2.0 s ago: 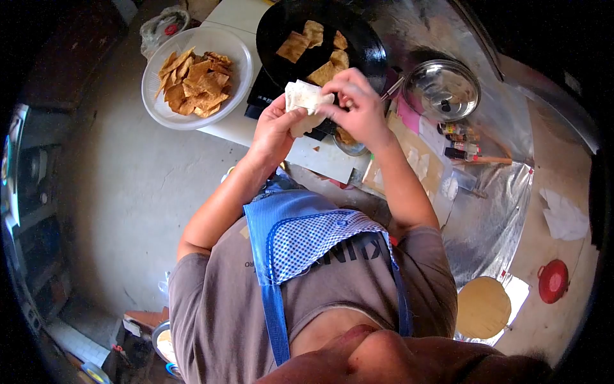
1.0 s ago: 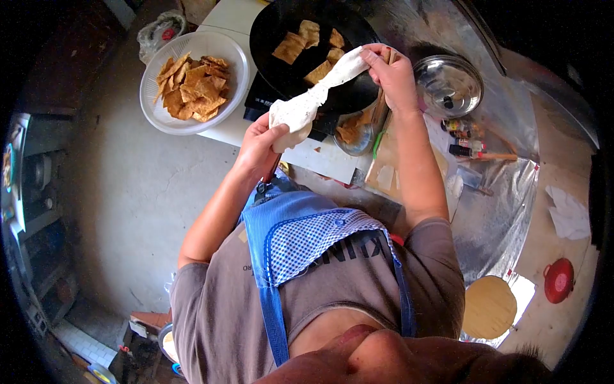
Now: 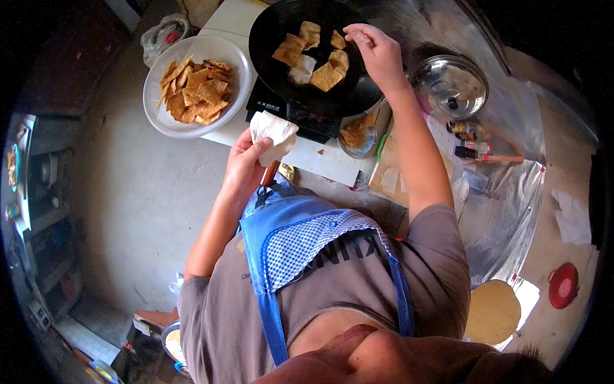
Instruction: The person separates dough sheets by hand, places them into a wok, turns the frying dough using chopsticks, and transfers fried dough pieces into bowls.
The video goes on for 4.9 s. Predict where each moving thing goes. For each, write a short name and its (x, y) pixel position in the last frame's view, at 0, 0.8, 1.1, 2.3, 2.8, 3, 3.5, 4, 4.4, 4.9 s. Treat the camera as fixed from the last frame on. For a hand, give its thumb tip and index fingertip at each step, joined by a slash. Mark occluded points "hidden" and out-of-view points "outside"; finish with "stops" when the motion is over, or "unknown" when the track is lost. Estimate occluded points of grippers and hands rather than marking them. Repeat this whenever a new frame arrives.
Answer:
stack of white dough sheets: (274, 136) (320, 154) (316, 153) (323, 162) (277, 213) (253, 235) (238, 240) (239, 247) (284, 206) (319, 175)
pair of wooden chopsticks: hidden (360, 141) (377, 124) (419, 76) (376, 122) (337, 136) (299, 143) (347, 131) (396, 105) (392, 89)
pale wrinkled dough sheet: hidden hidden (328, 126) (350, 83) (350, 83) (350, 83) (350, 83) (350, 83) (351, 84) (354, 79)
left hand: (270, 140)/(272, 124) (313, 160)/(322, 140) (317, 151)/(323, 132) (317, 160)/(322, 144) (270, 220)/(275, 200) (247, 241)/(256, 223) (235, 244)/(241, 233) (234, 249)/(239, 233) (280, 207)/(284, 191) (316, 175)/(312, 157)
right hand: (353, 32)/(350, 27) (325, 134)/(312, 129) (353, 121)/(338, 102) (427, 59)/(422, 59) (403, 129)/(394, 133) (354, 148)/(357, 149) (300, 148)/(309, 146) (362, 138)/(357, 134) (412, 105)/(404, 104) (401, 88)/(395, 88)

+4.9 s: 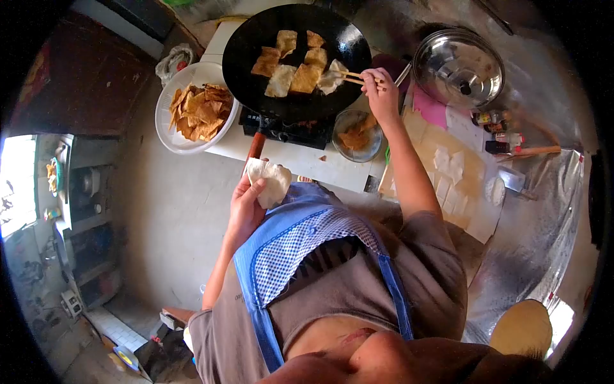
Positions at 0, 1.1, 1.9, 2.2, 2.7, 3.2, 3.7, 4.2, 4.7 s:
stack of white dough sheets: (270, 181) (261, 145) (251, 145) (245, 144) (246, 143) (242, 147) (240, 148) (242, 146) (247, 116)
pair of wooden chopsticks: (359, 78) (338, 76) (306, 45) (323, 33) (281, 40) (270, 67) (268, 47) (330, 29) (342, 62)
pale wrinkled dough sheet: (332, 78) (322, 63) stops
small brown fried dough piece: (315, 39) (315, 39) (304, 36) (315, 34) (255, 36) (235, 60) (236, 42) hidden hidden
brown rectangular fried dough piece: (266, 61) (266, 61) (266, 61) (266, 61) (266, 61) (266, 61) (264, 47) (299, 26) (304, 34)
left hand: (262, 182)/(265, 164) (252, 142)/(261, 134) (243, 150)/(251, 133) (237, 149)/(244, 131) (238, 147)/(246, 131) (234, 151)/(241, 135) (232, 152)/(240, 135) (234, 149)/(242, 134) (240, 119)/(248, 105)
right hand: (368, 74)/(364, 76) (351, 67)/(346, 73) (307, 37)/(310, 41) (334, 29)/(331, 34) (295, 36)/(294, 43) (278, 65)/(278, 66) (280, 47)/(280, 50) (362, 24)/(354, 29) (357, 54)/(351, 63)

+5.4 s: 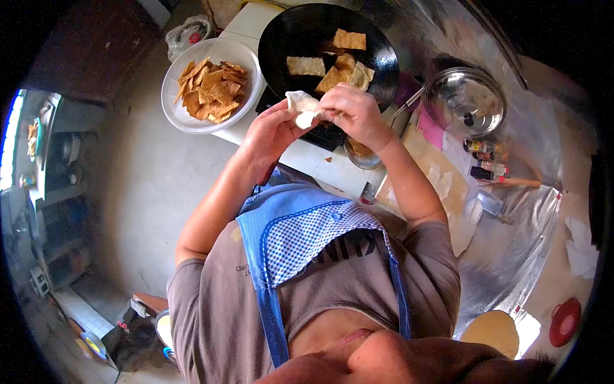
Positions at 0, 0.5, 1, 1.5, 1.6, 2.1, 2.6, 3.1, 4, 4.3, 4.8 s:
stack of white dough sheets: (304, 108) (323, 95) (315, 88) (282, 87) (270, 92) (266, 105) (276, 113) (295, 144) (293, 152) stops
pair of wooden chopsticks: (373, 76) (353, 72) (376, 91) (374, 59) (370, 54) (360, 49) (348, 43) (381, 97) (381, 50) (374, 52) (380, 57)
wide pale dough sheet: hidden hidden (347, 69) (342, 46) (340, 41) (317, 35) (309, 47) stops
flat golden fried dough piece: (332, 80) (332, 80) (332, 80) (332, 80) (332, 80) (332, 80) (332, 80) (330, 85) (325, 90) stops
left hand: (294, 109)/(307, 95) (298, 90)/(298, 72) (303, 90)/(304, 72) (267, 92)/(271, 80) (259, 94)/(263, 82) (255, 99)/(260, 92) (260, 103)/(271, 96) (284, 132)/(294, 126) (279, 140)/(289, 136) stops
right hand: (325, 113)/(321, 108) (332, 74)/(332, 78) (364, 47)/(358, 52) (357, 20)/(354, 25) (349, 17)/(347, 21) (311, 20)/(321, 22) (352, 23)/(348, 19) (399, 93)/(389, 99) (385, 51)/(381, 52) (379, 54)/(375, 55) (384, 59)/(382, 58)

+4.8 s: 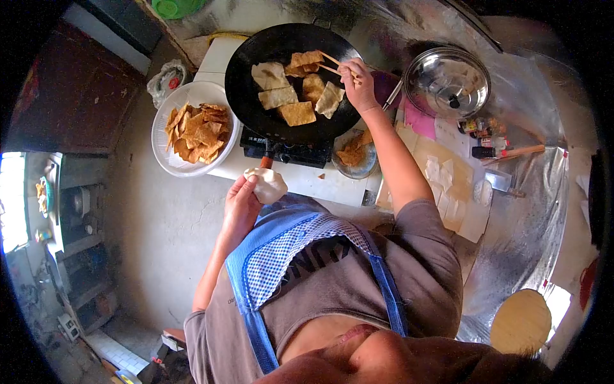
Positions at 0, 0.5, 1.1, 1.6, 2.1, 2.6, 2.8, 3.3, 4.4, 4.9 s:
stack of white dough sheets: (267, 185) (269, 186) (266, 188) (277, 190) (290, 190) (304, 192) (308, 192) (306, 189) (278, 184) (274, 183)
pair of wooden chopsticks: (338, 66) (314, 73) (358, 57) (373, 79) (372, 107) (391, 129) (401, 156) (404, 155) (350, 92) (359, 86)
pale wrinkled dough sheet: (329, 100) (329, 100) (329, 100) (329, 100) (329, 100) (329, 100) (329, 100) (329, 100) (334, 91) (336, 76)
brown rectangular fried dough piece: (306, 59) (307, 60) (319, 48) (339, 58) (342, 86) (357, 105) (374, 134) (351, 155) stops
curled golden fried dough piece: (299, 69) (300, 69) (325, 53) (334, 66) (337, 95) (358, 115) (375, 144) (362, 166) hidden hidden
left hand: (252, 176)/(260, 171) (254, 178)/(263, 172) (251, 180)/(261, 175) (262, 181)/(273, 173) (276, 182)/(285, 172) (292, 183)/(299, 176) (297, 182)/(304, 175) (293, 179)/(302, 171) (263, 177)/(272, 167) (260, 177)/(268, 167)
right hand: (342, 67)/(340, 67) (311, 81)/(312, 80) (379, 52)/(369, 57) (412, 85)/(403, 88) (414, 114)/(406, 118) (430, 137)/(422, 140) (436, 165)/(427, 167) (437, 169)/(426, 170) (362, 89)/(358, 90) (374, 87)/(369, 88)

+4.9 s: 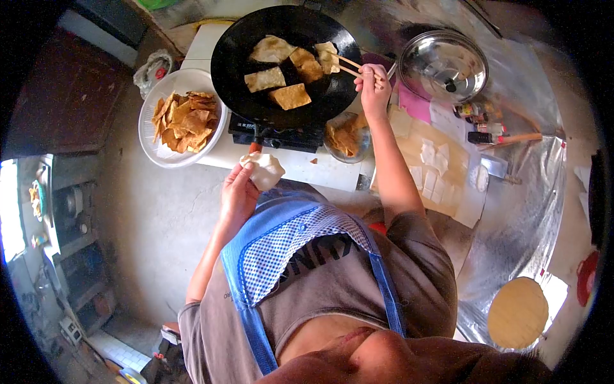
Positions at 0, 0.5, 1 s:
pair of wooden chopsticks: (351, 67) (321, 70) (348, 66)
right hand: (368, 68)/(362, 69) (327, 71)/(326, 74) (380, 60)/(373, 66)

